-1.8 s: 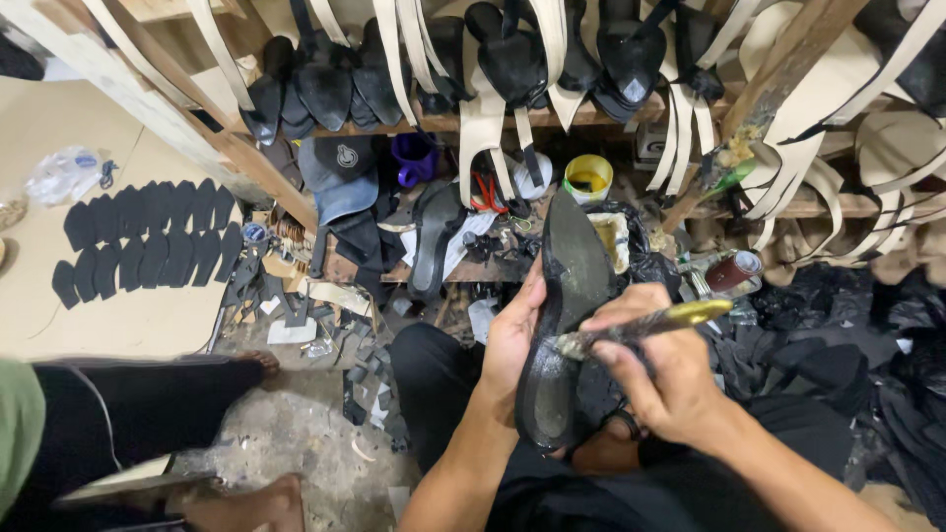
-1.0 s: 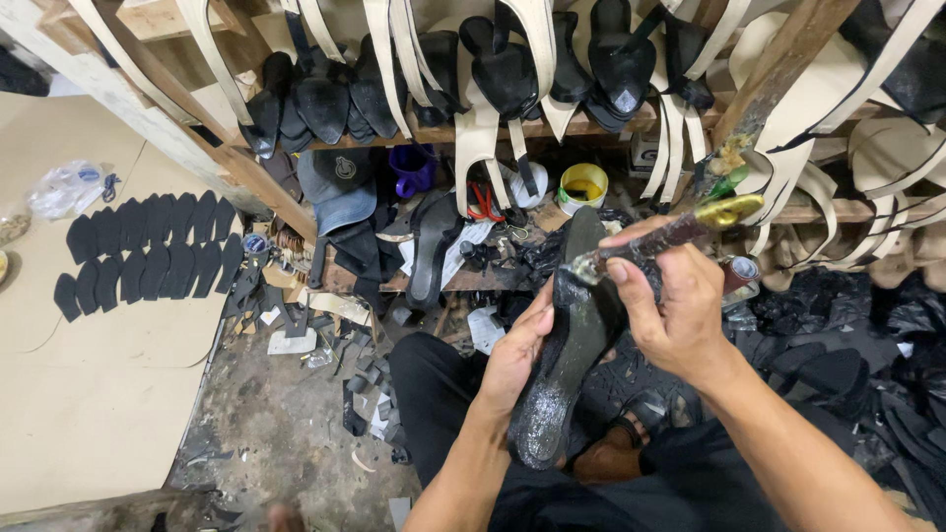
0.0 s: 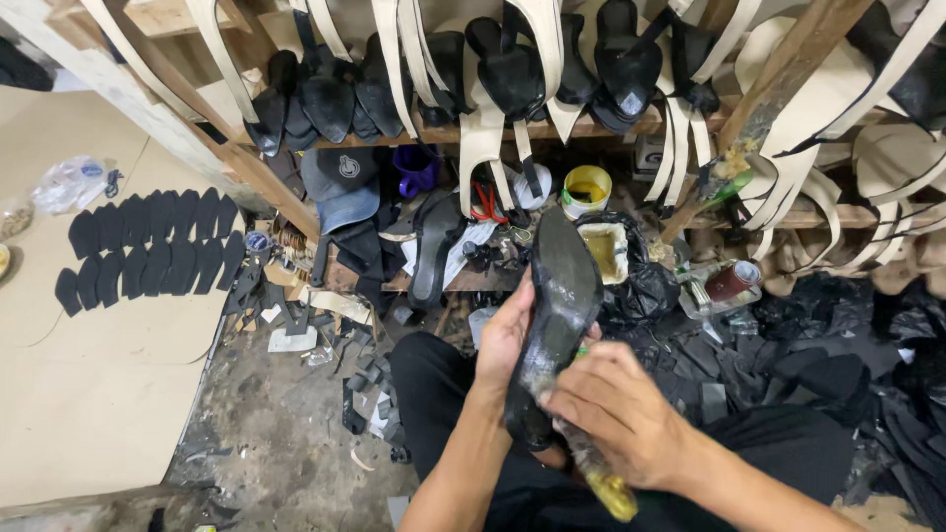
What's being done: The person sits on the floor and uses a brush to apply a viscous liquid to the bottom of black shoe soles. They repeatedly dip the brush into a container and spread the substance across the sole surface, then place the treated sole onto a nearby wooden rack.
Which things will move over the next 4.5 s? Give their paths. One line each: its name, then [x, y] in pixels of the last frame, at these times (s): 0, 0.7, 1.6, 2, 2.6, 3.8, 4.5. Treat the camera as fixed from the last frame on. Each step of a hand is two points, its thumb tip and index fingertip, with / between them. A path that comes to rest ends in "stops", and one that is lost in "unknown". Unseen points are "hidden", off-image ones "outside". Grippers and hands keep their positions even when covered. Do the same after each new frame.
black shoe sole: [553, 325] [547, 327] [541, 305] [553, 330] [677, 349] [824, 41] [822, 67]
yellow-tipped glue brush: [585, 455] [617, 324] [590, 447] [681, 289] [824, 337] [849, 323] [822, 327]
left hand: [532, 285]/[565, 257] [518, 285]/[554, 265] [509, 265]/[556, 261] [527, 279]/[573, 279] [609, 427]/[633, 397] [887, 41]/[892, 43] [649, 318]/[651, 299]
right hand: [571, 420]/[550, 388] [599, 323]/[589, 307] [555, 439]/[545, 409] [688, 285]/[654, 275] [820, 331]/[778, 299] [841, 307]/[820, 301] [806, 308]/[792, 303]

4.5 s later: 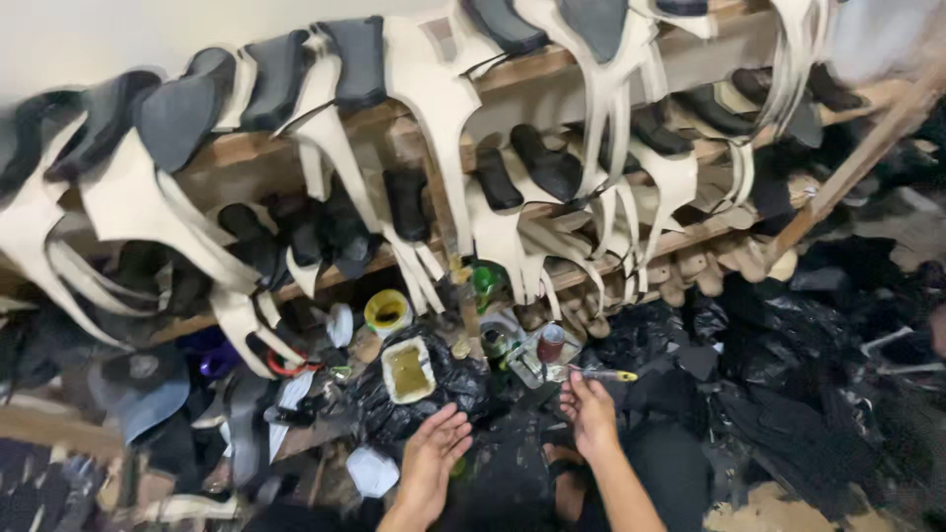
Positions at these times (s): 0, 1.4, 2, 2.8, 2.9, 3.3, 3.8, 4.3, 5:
yellow-tipped glue brush: [591, 375] [560, 448] [539, 472] [583, 409] [552, 394] [477, 336] [432, 333] [425, 321] [352, 475]
black shoe sole: hidden hidden hidden [480, 419] [453, 419] outside outside [323, 531] [312, 464]
left hand: [450, 426]/[455, 403] [521, 443]/[503, 404] [574, 439]/[561, 411] [535, 417]/[543, 408] [484, 409]/[506, 403] outside/[335, 485] outside/[292, 522] [292, 502]/[326, 474] [279, 456]/[287, 403]
right hand: [573, 364]/[566, 362] [545, 451]/[537, 437] [499, 492]/[537, 418] [551, 414]/[562, 373] [536, 402]/[534, 377] [445, 348]/[450, 344] [383, 381]/[401, 373] [399, 349]/[402, 339] [329, 485]/[317, 464]

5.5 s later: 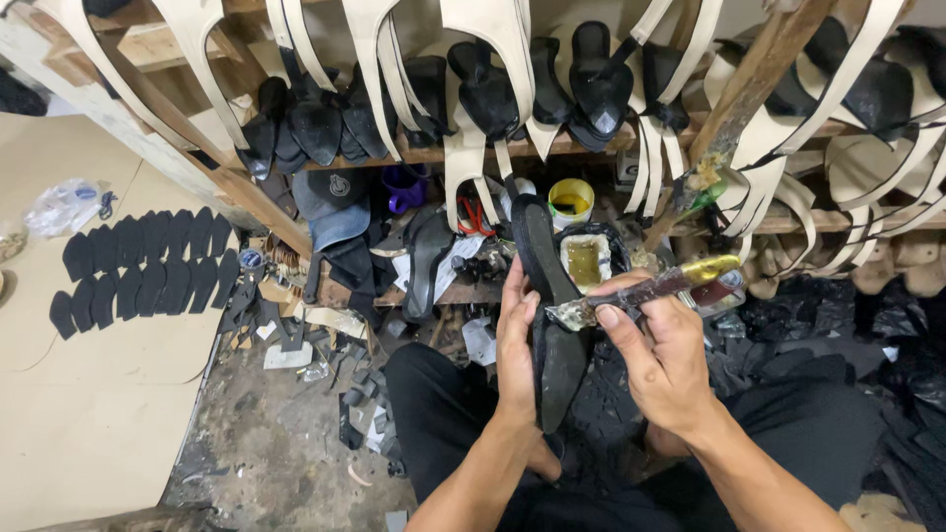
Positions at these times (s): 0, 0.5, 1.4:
yellow-tipped glue brush: [643, 291] [610, 355] [591, 428]
left hand: [529, 296]/[527, 253] [517, 294]/[521, 256] [506, 276]/[546, 280]
right hand: [605, 309]/[599, 296] [564, 357]/[563, 333] [563, 412]/[549, 371]

